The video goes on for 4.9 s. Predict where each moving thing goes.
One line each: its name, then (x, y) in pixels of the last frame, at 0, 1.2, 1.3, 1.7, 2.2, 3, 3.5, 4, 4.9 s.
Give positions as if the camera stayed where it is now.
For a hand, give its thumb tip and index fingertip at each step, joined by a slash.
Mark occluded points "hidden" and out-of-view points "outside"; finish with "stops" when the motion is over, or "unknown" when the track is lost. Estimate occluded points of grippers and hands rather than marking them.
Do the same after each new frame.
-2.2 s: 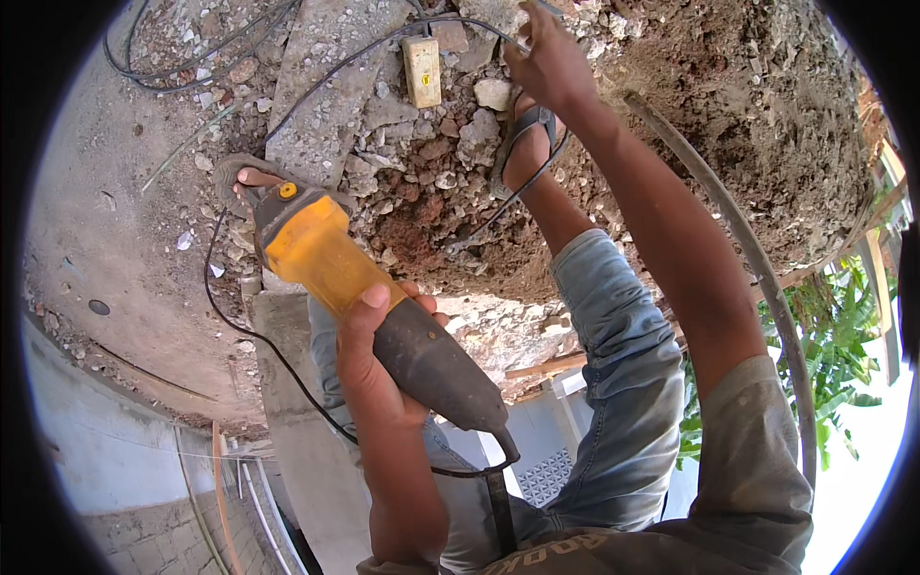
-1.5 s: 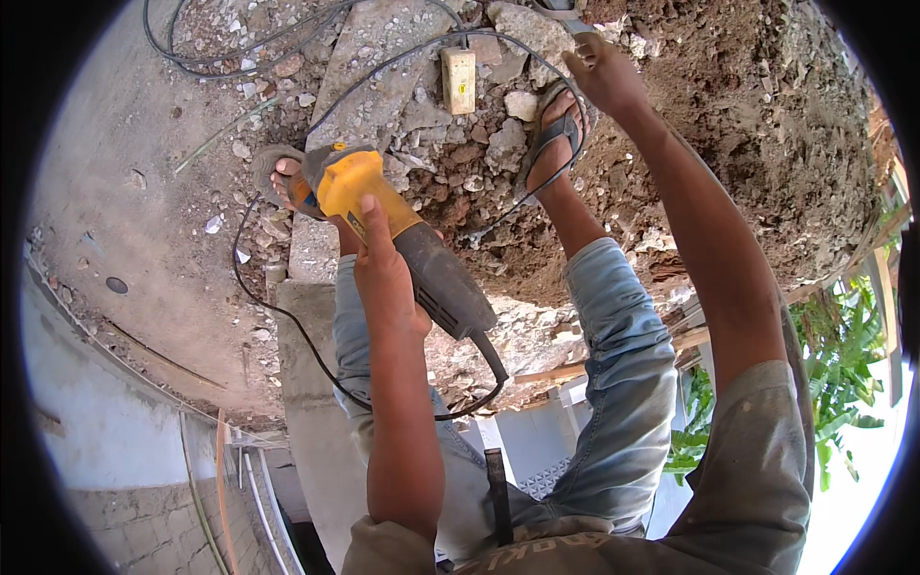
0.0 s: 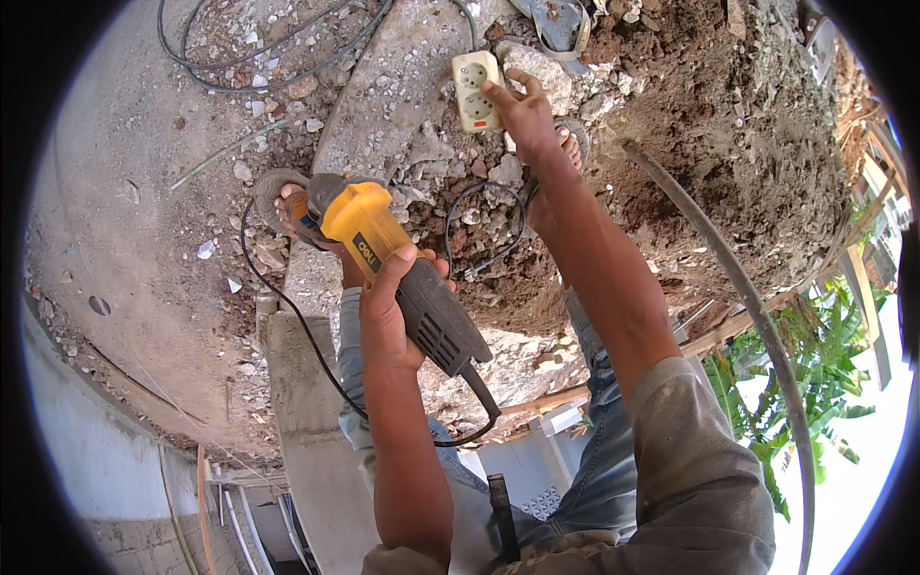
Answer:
yellow and grey angle grinder: (398, 270) (401, 267) (406, 261) (394, 261) (390, 268) (380, 258) (375, 250) (355, 245) (333, 234)
cream power strip: (477, 92) (540, 45) (540, 45) (534, 38) (464, 148) (467, 140) stops
black power cord with plug: (293, 308) (289, 297) (294, 291) (306, 287) (300, 292) (306, 281) (311, 275) (445, 284) (450, 281)
left hand: (404, 246)/(419, 245) (402, 248)/(421, 247) (408, 249)/(432, 248) (400, 253)/(420, 244) (395, 255)/(411, 247) (380, 237)/(395, 235) (360, 223)/(394, 215) (331, 218)/(358, 211) (330, 203)/(353, 212)
right hand: (487, 84)/(495, 81) (491, 255)/(490, 234) (494, 221)/(505, 195) (521, 58)/(558, 64) (483, 146)/(477, 161) (488, 215)/(499, 218) (486, 248)/(495, 261) (477, 238)/(480, 245) (482, 170)/(474, 181)

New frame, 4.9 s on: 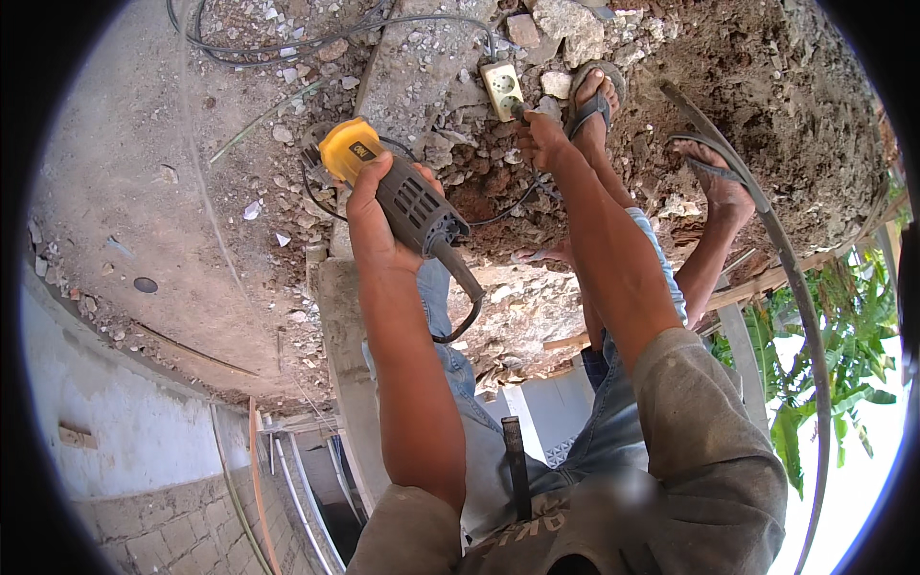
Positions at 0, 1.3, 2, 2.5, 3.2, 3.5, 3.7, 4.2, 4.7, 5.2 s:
yellow and grey angle grinder: (385, 183) (419, 164) (626, 276) (792, 288) (753, 363) (713, 414) (690, 410) (708, 386) (693, 341) (751, 264)
black power cord with plug: (496, 218) (486, 222) (443, 297) (410, 278) hidden hidden hidden hidden hidden hidden
left hand: (380, 155)/(403, 160) (443, 164)/(439, 169) (620, 349)/(593, 303) (558, 374)/(525, 371) unknown
right hand: (523, 112)/(515, 123) (506, 100)/(497, 101) (643, 290)/(591, 261) (817, 282)/(799, 257) (786, 355)/(780, 315) (740, 408)/(736, 389) (719, 405)/(711, 384) (726, 383)/(719, 364) (713, 328)/(702, 320) (772, 256)/(748, 241)

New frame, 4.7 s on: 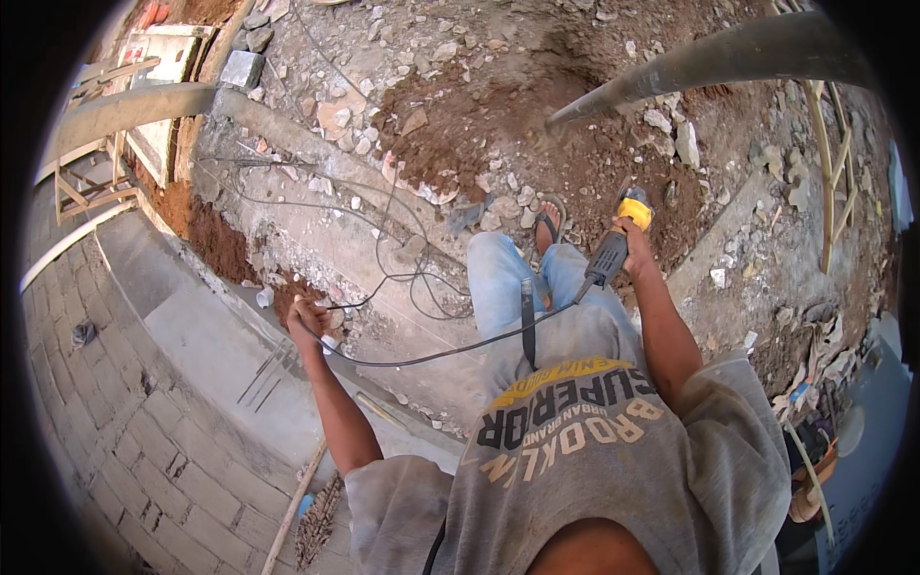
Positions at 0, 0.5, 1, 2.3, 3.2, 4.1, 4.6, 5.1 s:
yellow and grey angle grinder: (620, 236) (540, 210) (500, 158) (533, 194) (519, 143) (521, 152) (524, 142) (524, 132)
black power cord with plug: (338, 345) (346, 205) (407, 163) stops
left hand: (298, 294)/(312, 300) (338, 203)/(338, 185) (486, 175)/(487, 187) (530, 144)/(532, 135) (496, 160)/(506, 169) (493, 183)/(500, 181) (514, 175)/(512, 166) (518, 163)/(505, 149)
right hand: (611, 217)/(612, 221) (525, 205)/(540, 198) (487, 157)/(492, 163) (524, 185)/(534, 190) (507, 142)/(516, 146) (512, 148)/(515, 152) (511, 143)/(522, 147) (512, 138)/(528, 141)

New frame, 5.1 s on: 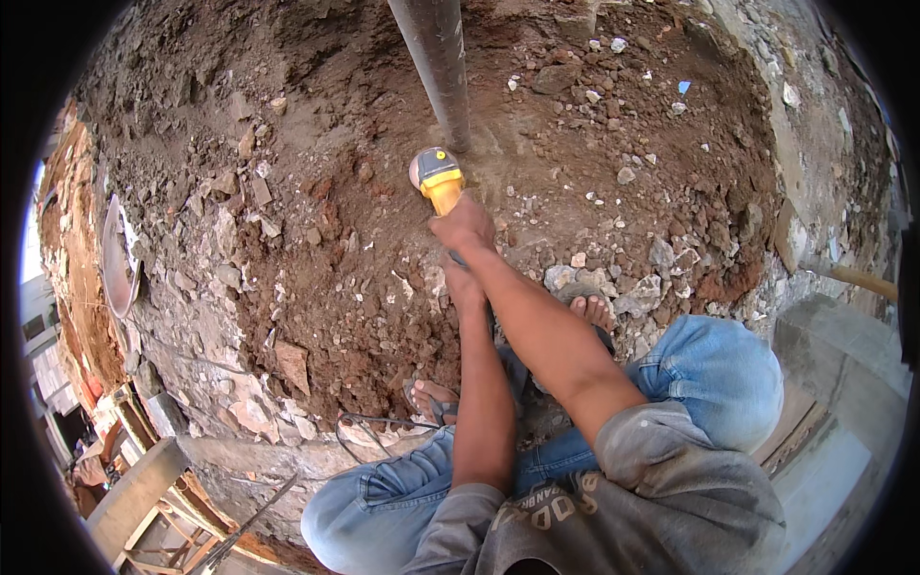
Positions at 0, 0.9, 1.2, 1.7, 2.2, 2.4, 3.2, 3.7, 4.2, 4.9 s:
left hand: (490, 245)/(455, 246) (471, 228)/(454, 233) (473, 225)/(458, 230) (475, 226)/(458, 228) (467, 225)/(459, 228) (470, 224)/(461, 227) (470, 220)/(465, 223) (470, 223)/(461, 226) (455, 230)/(458, 226) (470, 222)/(464, 225)

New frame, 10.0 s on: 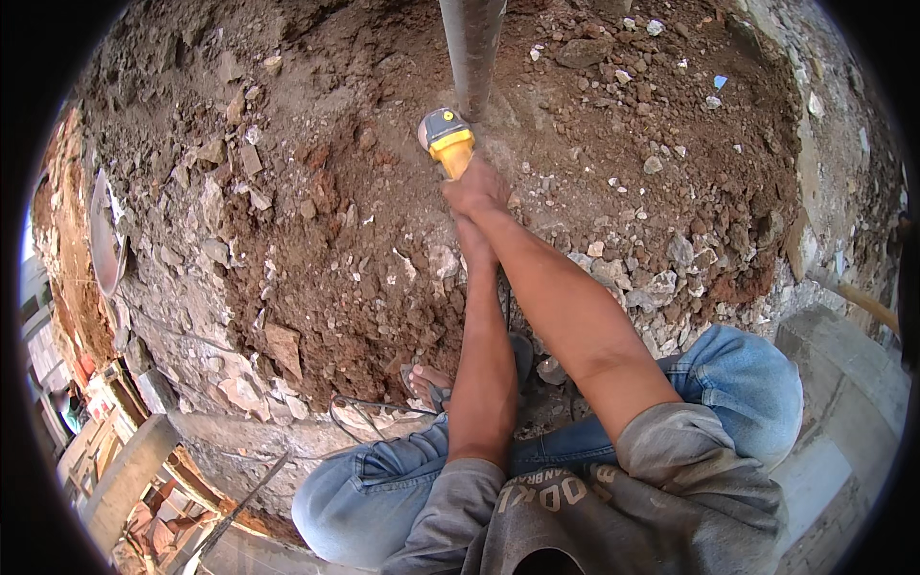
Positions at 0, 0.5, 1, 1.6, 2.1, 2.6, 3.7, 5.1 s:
left hand: (476, 199)/(467, 197) (468, 202)/(470, 198) (460, 203)/(466, 196) (483, 204)/(482, 199) (474, 202)/(475, 195) (473, 204)/(474, 201) (455, 199)/(453, 196) (456, 191)/(455, 187)

